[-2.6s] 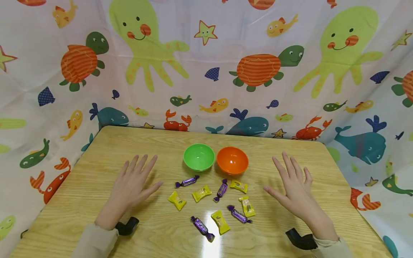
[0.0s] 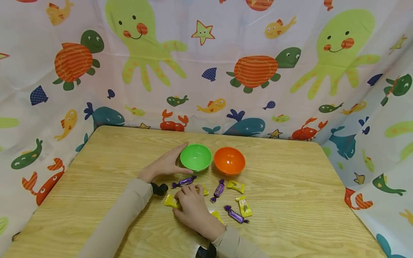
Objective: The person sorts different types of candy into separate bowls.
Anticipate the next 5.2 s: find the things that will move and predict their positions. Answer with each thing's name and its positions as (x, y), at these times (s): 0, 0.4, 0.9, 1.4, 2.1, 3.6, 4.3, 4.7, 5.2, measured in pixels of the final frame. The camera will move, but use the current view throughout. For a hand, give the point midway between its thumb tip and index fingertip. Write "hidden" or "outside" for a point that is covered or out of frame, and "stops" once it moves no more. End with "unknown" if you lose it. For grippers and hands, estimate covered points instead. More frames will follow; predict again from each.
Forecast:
yellow wrapped candy: (172, 202) (173, 203) (176, 202) (188, 179) (193, 154) (190, 161) stops
right hand: (178, 203) (180, 204) (182, 204) (192, 181) (197, 157) (194, 158) (198, 169) (200, 186) (201, 192)

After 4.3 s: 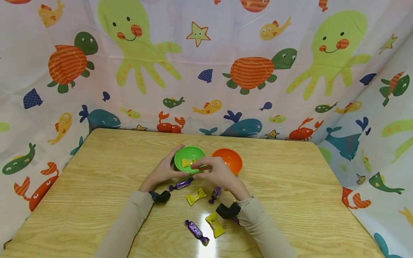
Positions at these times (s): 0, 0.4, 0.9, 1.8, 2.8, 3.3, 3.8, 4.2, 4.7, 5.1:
yellow wrapped candy: (196, 196) (196, 196) (196, 196) (196, 194) (195, 167) (189, 166) stops
right hand: (194, 172) (197, 189) (198, 194) (199, 194) (197, 168) (193, 165) (193, 166) (194, 165) (210, 162) (228, 169)

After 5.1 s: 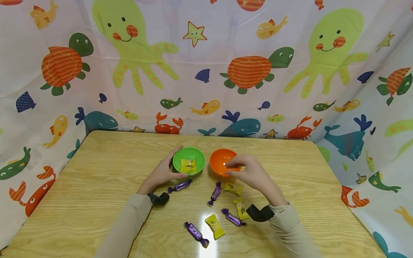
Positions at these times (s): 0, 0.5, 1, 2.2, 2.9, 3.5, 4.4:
yellow wrapped candy: (232, 188) (232, 188) (232, 189) (234, 188) (245, 189) (252, 191) (246, 183)
right hand: (227, 169) (240, 176) (238, 184) (236, 187) (239, 180) (250, 185) (247, 183)

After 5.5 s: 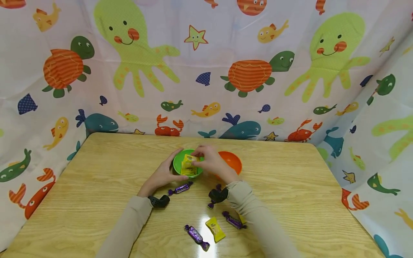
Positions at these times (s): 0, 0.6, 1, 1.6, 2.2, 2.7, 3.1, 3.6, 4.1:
yellow wrapped candy: (242, 213) (242, 213) (242, 213) (242, 213) (242, 213) (241, 211) (242, 207) stops
right hand: (194, 160) (191, 166) (188, 161) (217, 159) (239, 191) (239, 206) (241, 207) (242, 204) (243, 204)

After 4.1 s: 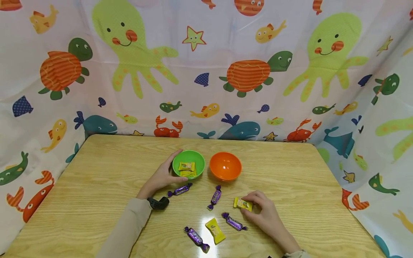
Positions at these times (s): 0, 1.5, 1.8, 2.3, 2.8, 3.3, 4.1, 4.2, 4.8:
yellow wrapped candy: (243, 204) (194, 166) (190, 169) stops
right hand: (243, 204) (195, 167) (189, 170) (188, 171) (190, 169) (205, 182) (215, 228) stops

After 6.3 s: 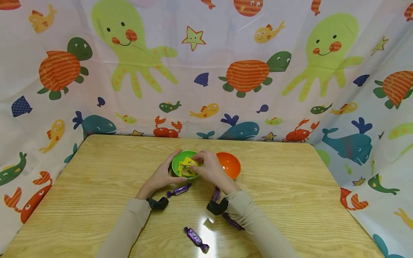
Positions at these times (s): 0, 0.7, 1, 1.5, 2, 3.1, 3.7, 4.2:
purple twist-wrapped candy: (179, 190) (179, 190) (179, 190) (179, 190) (179, 190) (181, 196) (187, 203) (200, 208)
left hand: (186, 163) (186, 162) (186, 163) (186, 163) (185, 163) (201, 145) (221, 157) (222, 164)
right hand: (193, 163) (191, 166) (191, 167) (191, 167) (189, 184) (186, 198) (192, 204) (206, 206)

